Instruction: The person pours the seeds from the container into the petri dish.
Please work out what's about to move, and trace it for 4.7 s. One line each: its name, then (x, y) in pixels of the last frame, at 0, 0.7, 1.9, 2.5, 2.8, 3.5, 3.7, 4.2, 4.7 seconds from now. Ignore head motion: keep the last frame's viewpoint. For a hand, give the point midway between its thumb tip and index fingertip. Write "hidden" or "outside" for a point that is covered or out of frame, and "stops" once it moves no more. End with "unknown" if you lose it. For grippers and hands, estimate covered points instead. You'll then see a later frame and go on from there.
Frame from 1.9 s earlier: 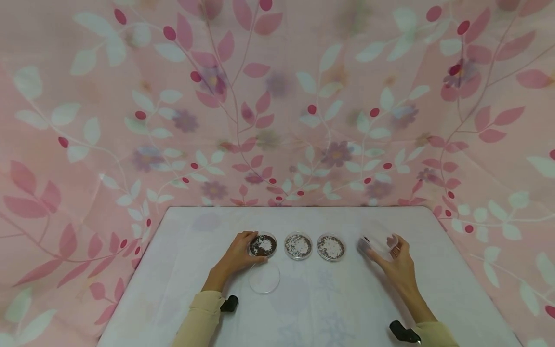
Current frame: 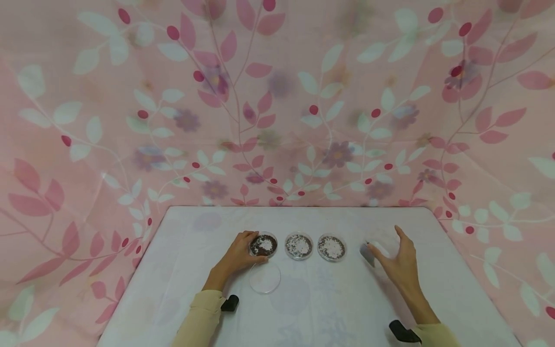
clear round petri dish lid: (265, 278) (265, 278) (264, 277) (269, 279) (270, 278) (280, 251) (280, 242) stops
right hand: (383, 238) (297, 251) (261, 276) (266, 277) (266, 277) (275, 249) (278, 240) stops

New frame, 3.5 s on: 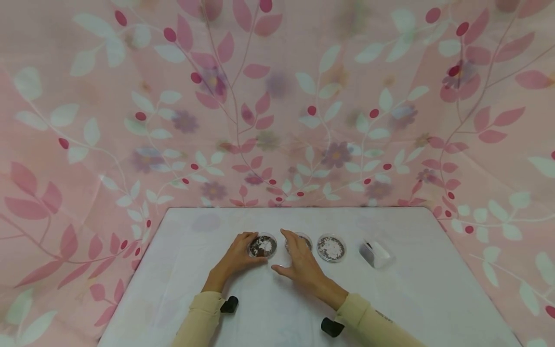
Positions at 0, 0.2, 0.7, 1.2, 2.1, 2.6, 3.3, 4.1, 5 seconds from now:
clear round petri dish lid: (279, 253) (279, 243) (281, 239) (277, 240) (270, 241) (264, 243) (261, 244) stops
right hand: (275, 251) (277, 241) (280, 235) (278, 238) (268, 241) (260, 242) (252, 247) (249, 249) (249, 251)

